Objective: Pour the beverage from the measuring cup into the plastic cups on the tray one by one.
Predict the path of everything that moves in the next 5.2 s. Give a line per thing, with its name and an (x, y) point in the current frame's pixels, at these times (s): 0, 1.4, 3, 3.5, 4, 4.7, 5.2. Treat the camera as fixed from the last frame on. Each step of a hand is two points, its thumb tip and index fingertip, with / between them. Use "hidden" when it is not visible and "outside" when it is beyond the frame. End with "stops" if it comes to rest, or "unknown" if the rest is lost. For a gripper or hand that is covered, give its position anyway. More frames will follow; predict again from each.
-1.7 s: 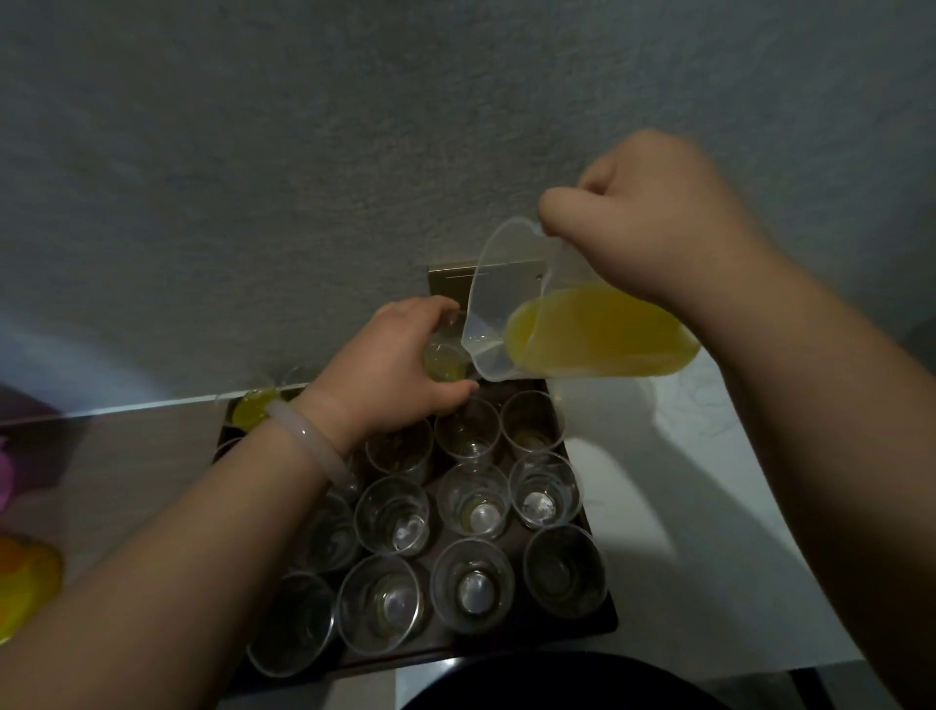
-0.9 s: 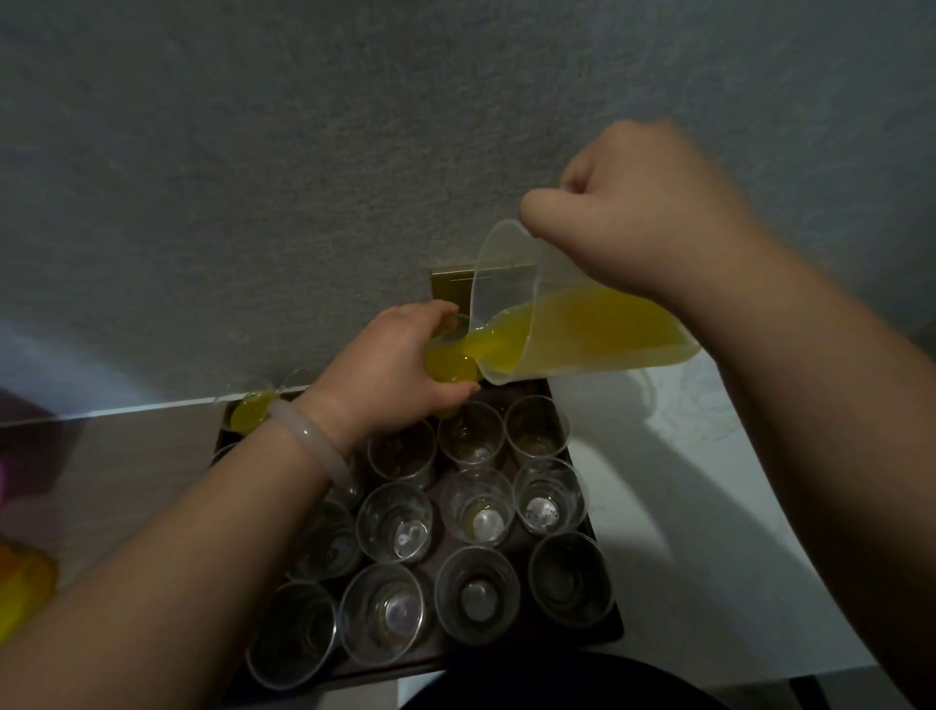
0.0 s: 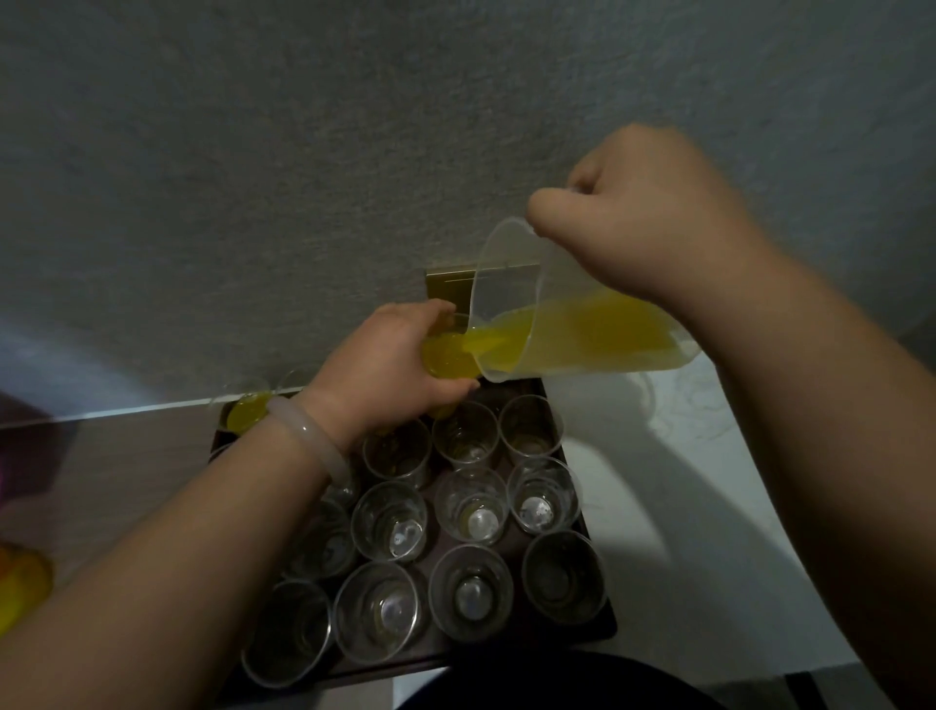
clear plastic measuring jug: (576, 307) (635, 349) hidden (632, 353) (630, 357) (620, 363) (623, 363)
clear plastic cup: (450, 351) (525, 358) (537, 361) stops
left hand: (479, 385)/(458, 295) (508, 389)/(513, 323) (516, 383)/(524, 317) (514, 368)/(521, 315) (533, 435)/(567, 374) (528, 444)/(567, 380) (535, 442)/(564, 367)
right hand: (537, 201)/(611, 222) (736, 297)/(715, 331) unknown

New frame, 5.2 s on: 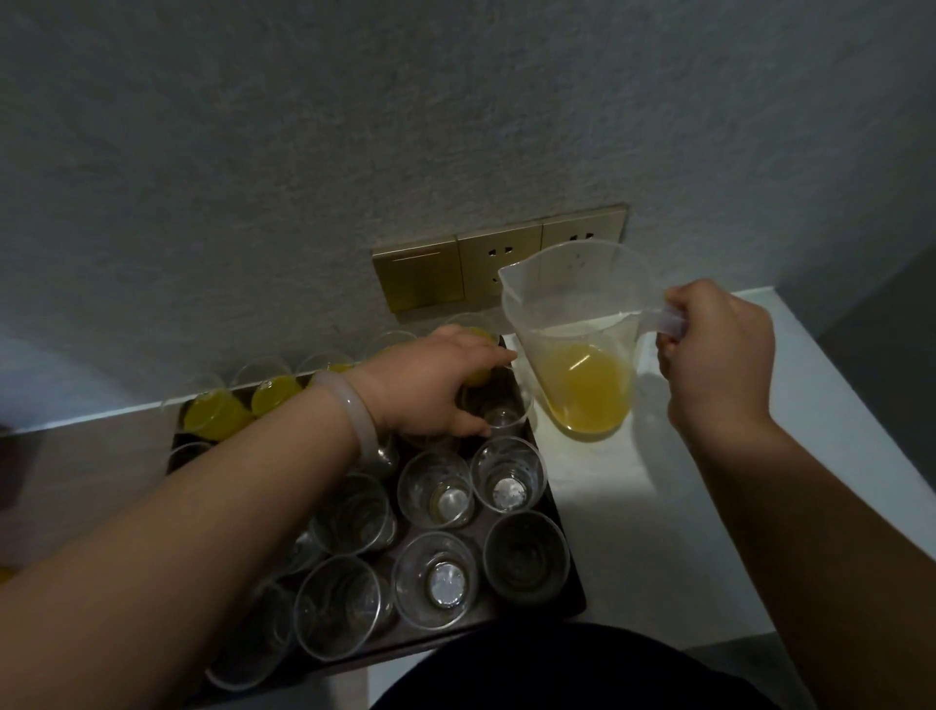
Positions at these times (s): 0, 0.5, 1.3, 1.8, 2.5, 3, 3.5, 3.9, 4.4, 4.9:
clear plastic measuring jug: (581, 335) (574, 314) (548, 301) (533, 299) (525, 287) (553, 286) (612, 285) (613, 293) (610, 299) (603, 308)
clear plastic cup: (497, 401) (449, 337) (445, 348) (443, 353) (437, 349) (425, 337) (476, 345) (497, 373) (496, 397) (497, 407)
left hand: (493, 424)/(521, 344) (467, 370)/(454, 281) (466, 382)/(442, 289) (468, 385)/(443, 296) (465, 382)/(433, 290) (450, 368)/(413, 285) (503, 391)/(477, 273) (502, 412)/(524, 324) (489, 418)/(531, 355) (488, 422)/(535, 362)
right hand: (667, 311)/(656, 303) (673, 255)/(672, 283) (514, 192)/(590, 210) (486, 186)/(564, 200) (486, 171)/(571, 189) (616, 201)/(638, 239) (726, 225)/(715, 267) (725, 238)/(701, 278) (711, 258)/(693, 288) (695, 264)/(684, 303)

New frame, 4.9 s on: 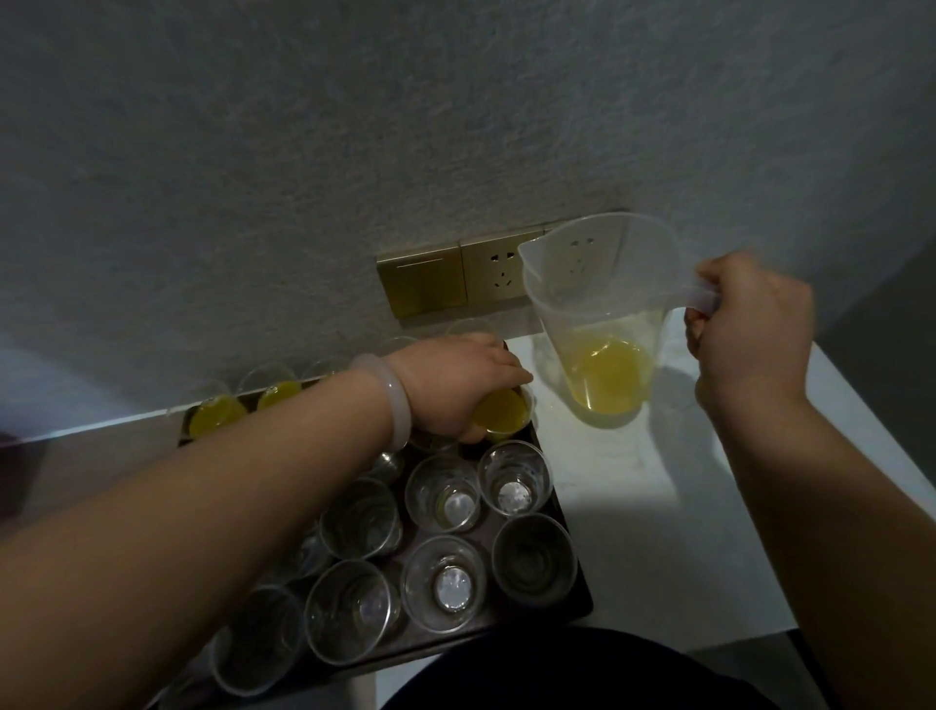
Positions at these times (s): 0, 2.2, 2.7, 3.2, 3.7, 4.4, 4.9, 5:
clear plastic measuring jug: (605, 310) (583, 318) (523, 305) (469, 295) (428, 306) (380, 321) (359, 310) (356, 309)
clear plastic cup: (434, 435) (431, 409) (383, 353) (353, 358) (349, 383) (341, 389) (343, 380) (342, 378)
left hand: (492, 425)/(538, 365) (460, 429)/(433, 349) (420, 377)/(376, 278) (399, 381)/(355, 279) (395, 403)/(360, 312) (393, 406)/(360, 317) (394, 399)/(357, 314) (392, 397)/(355, 314)
right hand: (696, 266)/(685, 305) (673, 282)/(658, 312) (631, 248)/(632, 307) (526, 188)/(568, 241) (383, 187)/(455, 212) (312, 212)/(384, 220) (294, 218)/(379, 212) (291, 220)/(376, 211)

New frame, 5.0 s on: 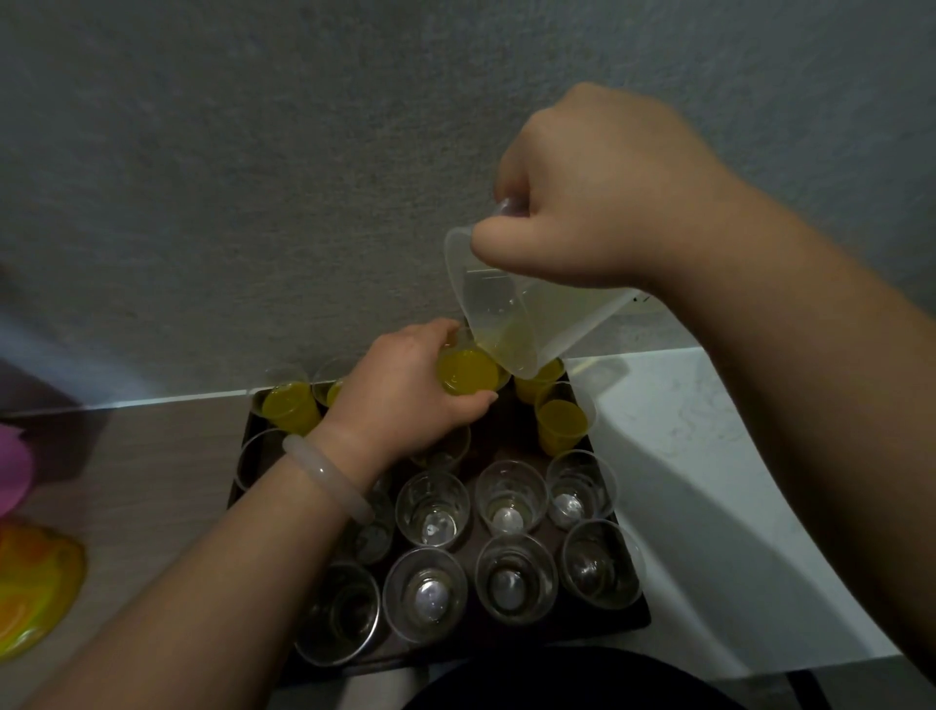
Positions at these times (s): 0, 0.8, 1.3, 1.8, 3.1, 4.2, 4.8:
clear plastic measuring jug: (535, 299) (555, 295) (597, 275) (637, 252) (611, 268) (492, 277) (380, 312)
clear plastic cup: (471, 366) (468, 361) (470, 359) (505, 373) (504, 427) stops
left hand: (496, 392)/(462, 314) (494, 383)/(458, 306) (503, 384)/(458, 310) (536, 411)/(531, 315) (511, 442)/(539, 384) (418, 400)/(415, 359) (331, 457)/(329, 418)
right hand: (498, 218)/(571, 218) (544, 215)/(618, 219) (689, 202)/(693, 255) (770, 192)/(763, 250) (737, 222)/(736, 271) (599, 253)/(584, 309) (475, 298)/(449, 357)

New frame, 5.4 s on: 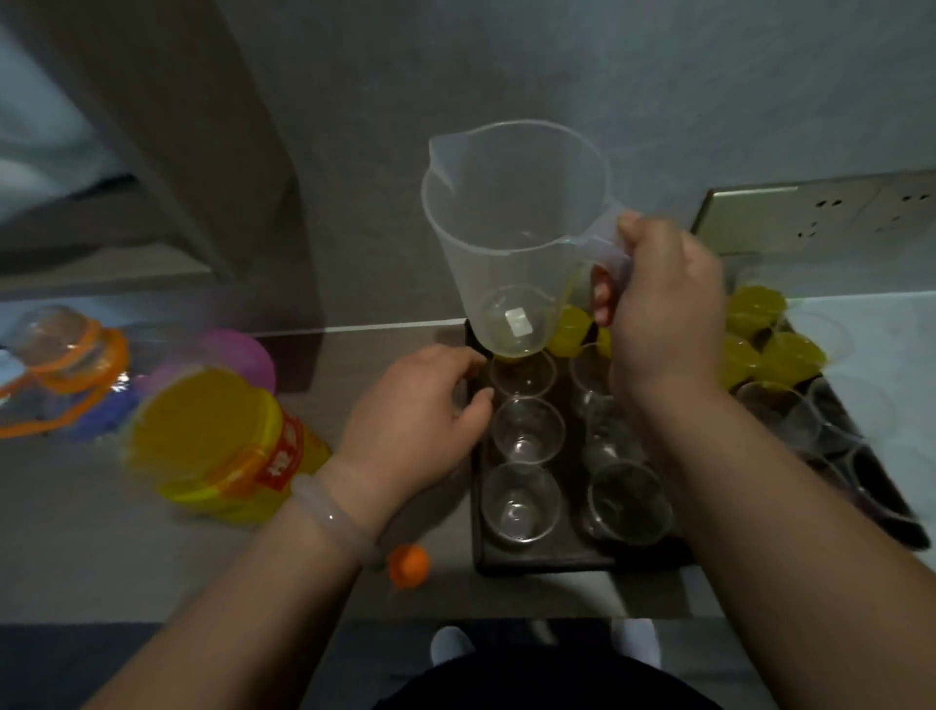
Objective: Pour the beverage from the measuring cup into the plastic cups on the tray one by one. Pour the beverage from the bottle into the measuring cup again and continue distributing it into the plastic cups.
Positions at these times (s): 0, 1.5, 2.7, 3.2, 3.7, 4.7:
clear plastic measuring jug: (516, 231) (375, 391) (330, 382) stops
large orange drink bottle with yellow label: (197, 432) (197, 432) (229, 412) (240, 414) (250, 415) (282, 413)
left hand: (492, 392)/(487, 364) (335, 530)/(358, 499) (134, 542)/(135, 506) (137, 480)/(51, 422) (175, 492)/outside (179, 526)/(108, 394)
right hand: (625, 219)/(603, 272) (424, 416)/(397, 435) (93, 439)/(137, 410) (142, 435)/(150, 401) (82, 470)/(112, 394) (91, 449)/(158, 374)

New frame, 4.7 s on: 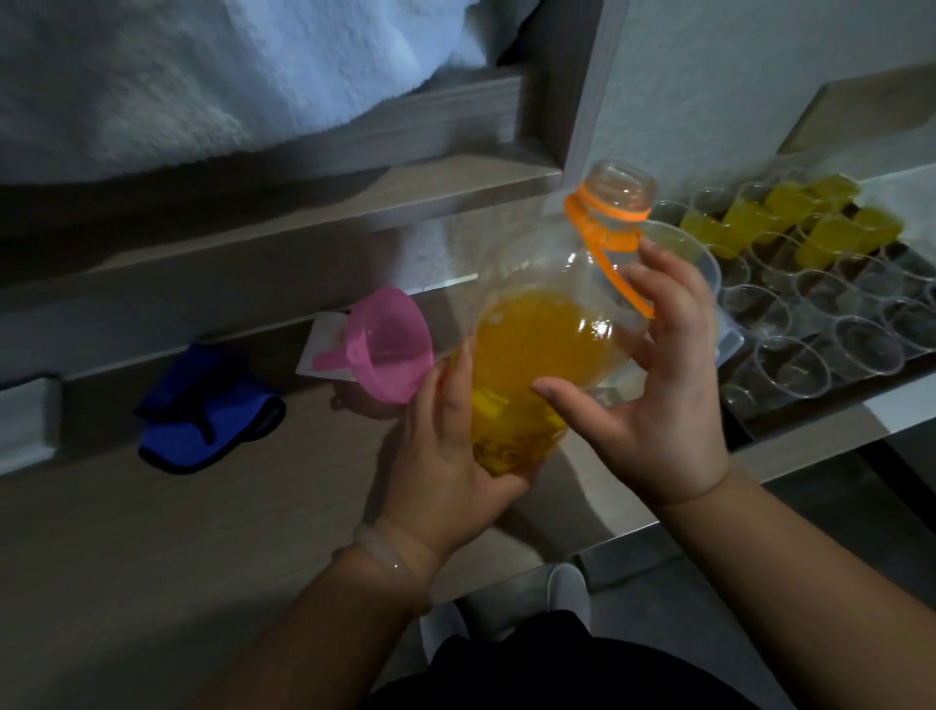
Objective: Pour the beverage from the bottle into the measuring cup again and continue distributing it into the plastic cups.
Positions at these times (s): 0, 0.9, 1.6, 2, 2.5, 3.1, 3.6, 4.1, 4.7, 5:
large orange drink bottle with yellow label: (538, 344) (514, 353) (481, 349) (482, 346) stops
left hand: (543, 461)/(465, 331) (508, 459)/(505, 293) (475, 420)/(502, 251) (481, 412)/(514, 242) (483, 407)/(530, 233) (484, 412)/(530, 239) (482, 416)/(535, 247) (473, 416)/(556, 254) (475, 414)/(566, 249) (481, 410)/(574, 247)
right hand: (538, 373)/(622, 267) (593, 284)/(621, 229) (558, 267)/(610, 219) (567, 262)/(611, 215) (566, 251)/(615, 191) (557, 256)/(614, 204) (561, 251)/(621, 201) (560, 250)/(624, 198) (569, 243)/(634, 190) (573, 244)/(635, 190)

